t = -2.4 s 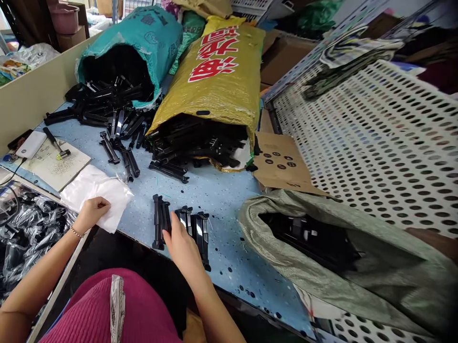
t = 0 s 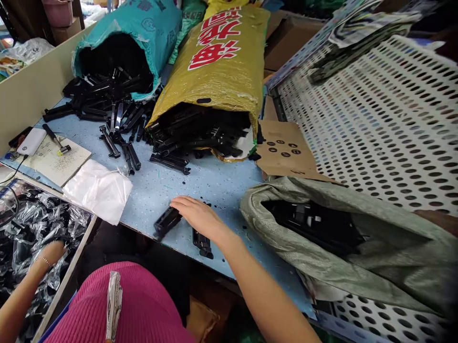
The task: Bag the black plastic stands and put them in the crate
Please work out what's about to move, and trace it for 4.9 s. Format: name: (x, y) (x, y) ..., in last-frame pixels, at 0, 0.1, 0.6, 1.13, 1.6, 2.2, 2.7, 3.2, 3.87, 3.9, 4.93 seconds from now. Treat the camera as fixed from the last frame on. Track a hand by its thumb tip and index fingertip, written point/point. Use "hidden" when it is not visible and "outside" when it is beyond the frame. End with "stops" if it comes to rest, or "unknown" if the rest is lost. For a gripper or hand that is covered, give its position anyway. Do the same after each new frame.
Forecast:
black plastic stand: (167, 221) (159, 212) (146, 178) (149, 194) (132, 190) (123, 212) (61, 252) hidden hidden hidden hidden
black plastic stand: (203, 238) (203, 238) (203, 238) (203, 238) (203, 238) (203, 238) (203, 238) (203, 238) (149, 193) (145, 192) (116, 206)
clear plastic bag: hidden hidden hidden (112, 194) (110, 190) (111, 194) (59, 253) hidden hidden hidden hidden
left hand: (77, 233)/(74, 237) (83, 220)/(82, 223) (100, 199)/(104, 199) (114, 200)/(107, 204) (102, 199)/(107, 200) (108, 214)/(123, 198) (69, 259)/(68, 259) (84, 229)/(83, 225) (115, 198)/(113, 201) (115, 199)/(113, 201) (110, 228)/(132, 211)
right hand: (181, 210)/(168, 207) (172, 209)/(164, 203) (139, 188)/(136, 186) (144, 204)/(139, 205) (129, 199)/(125, 200) (125, 216)/(123, 221) (168, 227)/(162, 218) (210, 217)/(189, 212) (146, 205)/(138, 206) (142, 204)/(134, 205) (120, 213)/(118, 218)

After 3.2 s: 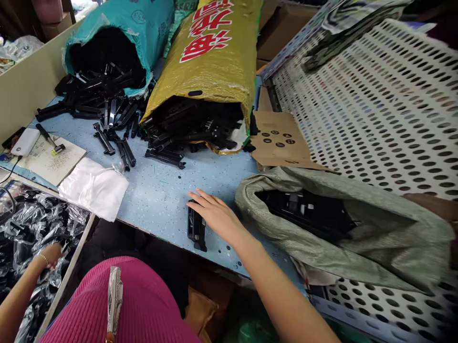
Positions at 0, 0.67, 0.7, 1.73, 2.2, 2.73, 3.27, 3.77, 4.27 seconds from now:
black plastic stand: (196, 225) (141, 189) (137, 188) (109, 203) (116, 203) (109, 209) hidden hidden hidden
black plastic stand: (165, 157) (165, 157) (165, 157) (165, 157) (165, 157) (165, 157) (165, 157) (165, 157) (159, 170)
clear plastic bag: hidden (108, 191) (108, 190) (106, 191) (114, 198) (115, 202) hidden hidden hidden
left hand: (82, 228)/(81, 224) (111, 196)/(110, 199) (111, 196)/(110, 199) (106, 226)/(127, 208) (110, 240)/(127, 223) (115, 234)/(120, 227) (76, 238)/(74, 242) unknown
right hand: (206, 210)/(185, 206) (141, 201)/(134, 202) (137, 200)/(129, 201) (116, 210)/(114, 215) (119, 213)/(119, 214) (129, 214)/(134, 200) (120, 233)/(112, 234) (151, 186)/(148, 184) (160, 180)/(162, 176)

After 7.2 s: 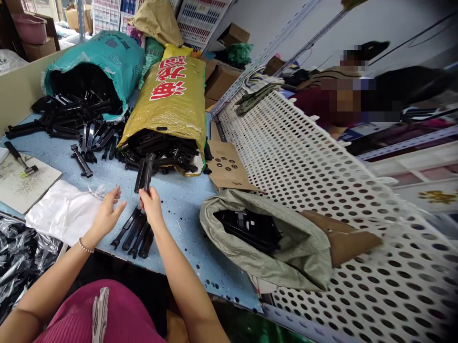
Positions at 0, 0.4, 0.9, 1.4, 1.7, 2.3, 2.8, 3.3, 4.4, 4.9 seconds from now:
black plastic stand: (145, 174) (129, 206) (113, 205) (141, 231) stops
black plastic stand: hidden hidden hidden (136, 167) (121, 195) (116, 206) (115, 227) (115, 226) hidden (131, 220)
black plastic stand: hidden hidden hidden hidden hidden hidden hidden (152, 179) (119, 226) (102, 221)
left hand: (125, 203)/(121, 188) (134, 214)/(129, 197) (119, 198)/(117, 201) (122, 211)/(121, 204) (122, 195)/(124, 186) (122, 201)/(118, 193) (113, 218)/(113, 206) (115, 220)/(115, 206) (121, 209)/(126, 211) (108, 210)/(107, 201)
right hand: (137, 188)/(141, 195) (142, 196)/(142, 205) (129, 207)/(129, 221) (139, 166)/(143, 170) (130, 195)/(127, 203) (119, 226)/(121, 236) (164, 167)/(159, 159) (156, 177)/(158, 174) (129, 207)/(130, 211) (143, 237)/(141, 233)

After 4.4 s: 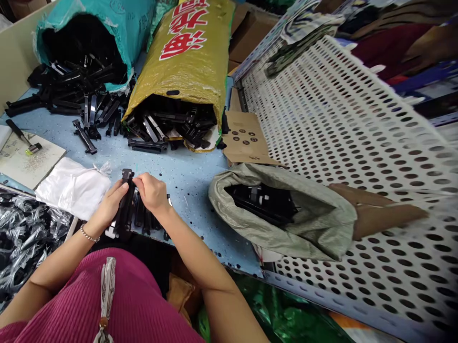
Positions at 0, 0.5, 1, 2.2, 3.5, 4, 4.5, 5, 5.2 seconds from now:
black plastic stand: hidden (137, 197) (137, 197) (137, 197) (137, 197) (132, 186) (119, 186) (111, 211) (107, 211)
black plastic stand: (125, 200) (108, 197) (126, 200) (101, 220) hidden hidden hidden hidden hidden
left hand: (126, 184)/(132, 186) (114, 186)/(112, 178) unknown
right hand: (134, 181)/(136, 186) (149, 210)/(147, 207) (128, 228)/(130, 207) (115, 224)/(101, 232) (114, 221)/(109, 216) (138, 181)/(130, 177) (113, 201)/(110, 202) (109, 221)/(101, 225) (106, 218)/(97, 223)

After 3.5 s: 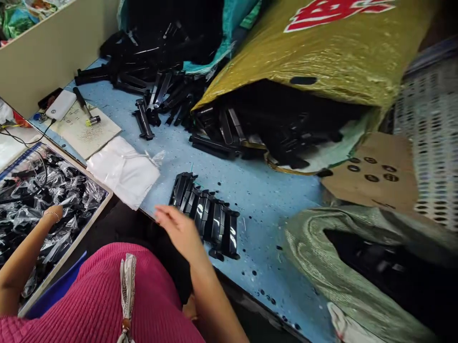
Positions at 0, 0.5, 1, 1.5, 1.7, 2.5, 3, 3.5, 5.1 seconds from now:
black plastic stand: (197, 207) (197, 207) (197, 207) (197, 207) (197, 207) (197, 207) (180, 203) (171, 186) hidden
black plastic stand: (182, 193) (180, 181) (171, 177) (152, 200) (147, 198) hidden hidden hidden hidden
right hand: (160, 212)/(153, 205) (196, 178)/(186, 171) (169, 192)/(161, 192) (156, 211)/(144, 211) (152, 207)/(139, 208) (151, 216)/(145, 208) (186, 216)/(190, 215) (165, 197)/(156, 198) (201, 223)/(204, 219)

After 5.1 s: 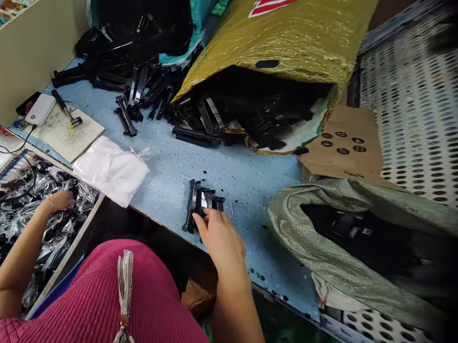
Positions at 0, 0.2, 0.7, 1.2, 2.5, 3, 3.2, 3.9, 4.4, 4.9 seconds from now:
black plastic stand: (217, 207) (217, 207) (217, 207) (217, 207) (217, 207) (195, 204) (174, 192) (140, 198) (135, 194) (124, 186)
black plastic stand: (198, 205) (193, 202) (178, 189) (153, 190) hidden hidden hidden hidden hidden hidden
right hand: (188, 213)/(191, 209) (190, 214)/(194, 210) (175, 201)/(172, 200) (147, 203)/(140, 200) (190, 217)/(188, 208) (188, 214)/(183, 209) (160, 203)/(151, 199) (142, 208)/(129, 209) (142, 199)/(130, 201) (136, 201)/(137, 193)

